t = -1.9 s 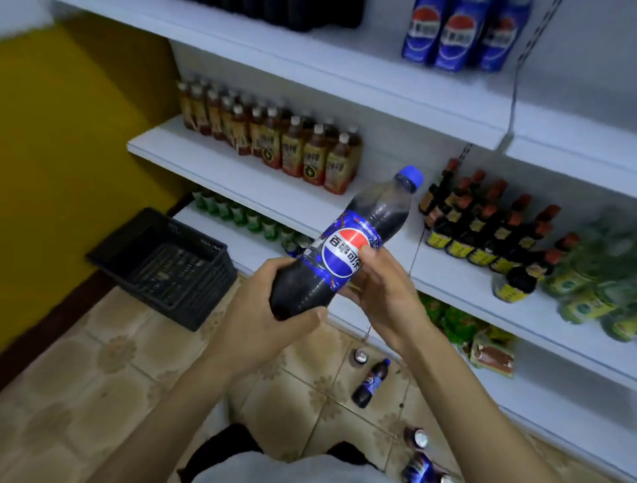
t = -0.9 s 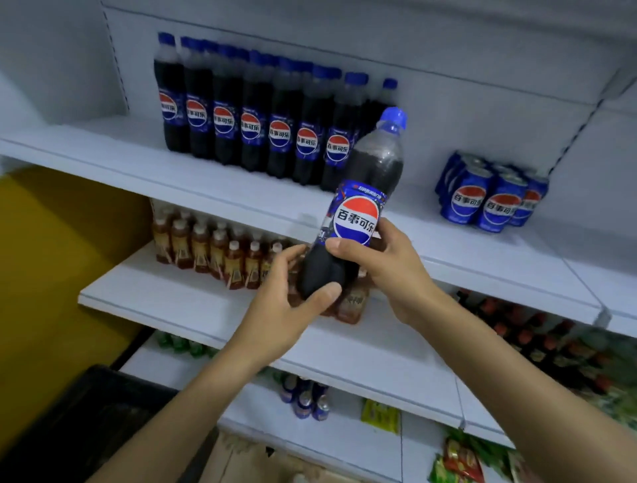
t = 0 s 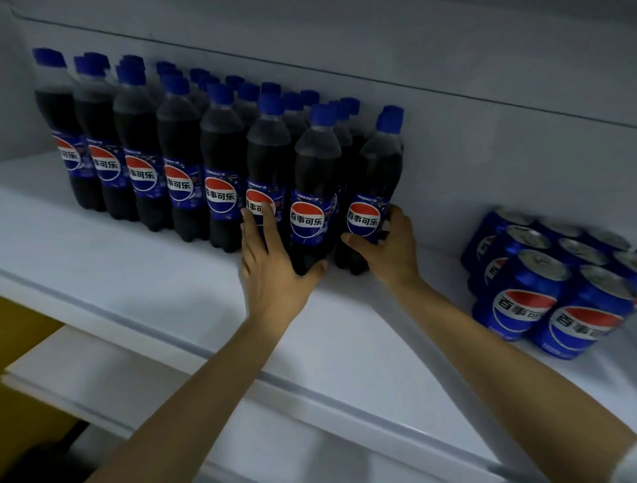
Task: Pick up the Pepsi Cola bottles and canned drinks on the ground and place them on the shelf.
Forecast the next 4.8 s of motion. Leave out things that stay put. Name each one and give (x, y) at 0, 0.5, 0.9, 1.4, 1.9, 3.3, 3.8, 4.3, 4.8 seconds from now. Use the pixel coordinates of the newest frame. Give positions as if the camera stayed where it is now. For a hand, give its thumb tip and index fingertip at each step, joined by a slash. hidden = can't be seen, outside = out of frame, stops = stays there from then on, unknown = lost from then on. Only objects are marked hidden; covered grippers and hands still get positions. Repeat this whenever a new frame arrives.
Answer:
Pepsi bottle: (371, 194) (369, 192) (369, 192) (364, 222) stops
left hand: (326, 262)/(264, 204) (313, 259)/(260, 202) (313, 261)/(259, 206) outside/(328, 388) unknown
right hand: (343, 234)/(373, 205) (339, 257)/(370, 225) (339, 256)/(380, 229) outside unknown

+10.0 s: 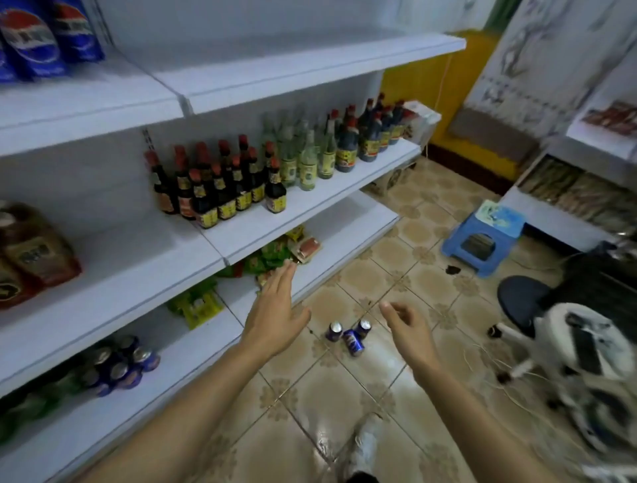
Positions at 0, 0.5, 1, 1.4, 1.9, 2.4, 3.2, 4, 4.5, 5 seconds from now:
blue Pepsi can: (353, 343) (353, 343) (353, 343) (351, 339) (365, 292) (383, 209) (286, 150) outside outside (71, 10)
left hand: (310, 302)/(291, 257) (352, 304)/(336, 286) (352, 341)/(347, 344) (349, 344)/(350, 345) (377, 295)/(369, 305) (382, 209)/(387, 222) (292, 183)/(230, 166) outside (6, 56)/outside (23, 54)/outside
right hand: (382, 300)/(383, 303) (402, 303)/(407, 307) (357, 348)/(369, 349) (348, 347)/(357, 342) (363, 303)/(370, 296) (415, 231)/(397, 239) (297, 145)/(257, 143) outside (10, 8)/outside (65, 31)/outside

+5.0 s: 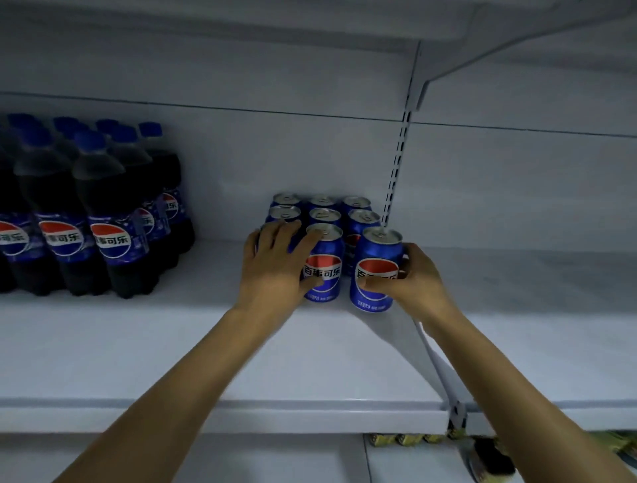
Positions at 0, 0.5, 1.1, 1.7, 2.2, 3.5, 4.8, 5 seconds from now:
left hand: (311, 286)/(308, 237) (323, 282)/(319, 235) (291, 279)/(259, 255) (294, 281)/(265, 266) (293, 370)/(261, 303) outside outside outside
right hand: (358, 281)/(384, 248) (353, 277)/(377, 248) (353, 288)/(377, 249) (350, 288)/(377, 251) (349, 382)/(406, 333) outside outside outside

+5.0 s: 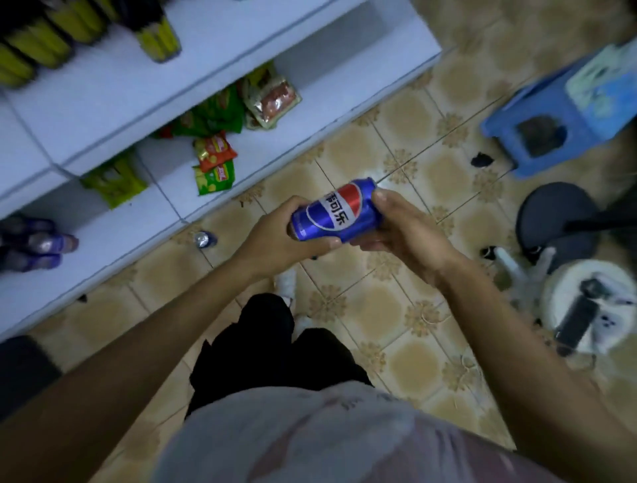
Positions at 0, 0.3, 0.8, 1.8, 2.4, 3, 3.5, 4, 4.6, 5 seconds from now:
blue Pepsi can: (335, 212) (293, 305) hidden hidden hidden hidden hidden hidden hidden hidden
blue Pepsi can: (295, 231) (295, 231) (295, 231) (295, 231) (295, 231) (295, 231) (295, 231) (295, 229) (298, 241) (267, 246)
left hand: (339, 243)/(323, 214) (312, 344)/(269, 282) unknown
right hand: (371, 195)/(355, 197) (339, 287)/(302, 270) unknown

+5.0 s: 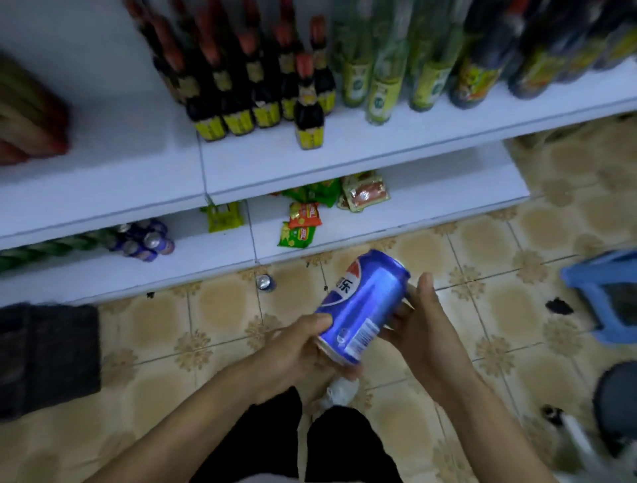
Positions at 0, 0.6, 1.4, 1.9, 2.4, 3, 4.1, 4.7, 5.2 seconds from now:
blue Pepsi can: (361, 307) hidden outside outside stops
blue Pepsi can: (266, 283) (266, 283) hidden hidden hidden (267, 283) (261, 347) outside outside
left hand: (342, 334)/(367, 333) outside outside unknown

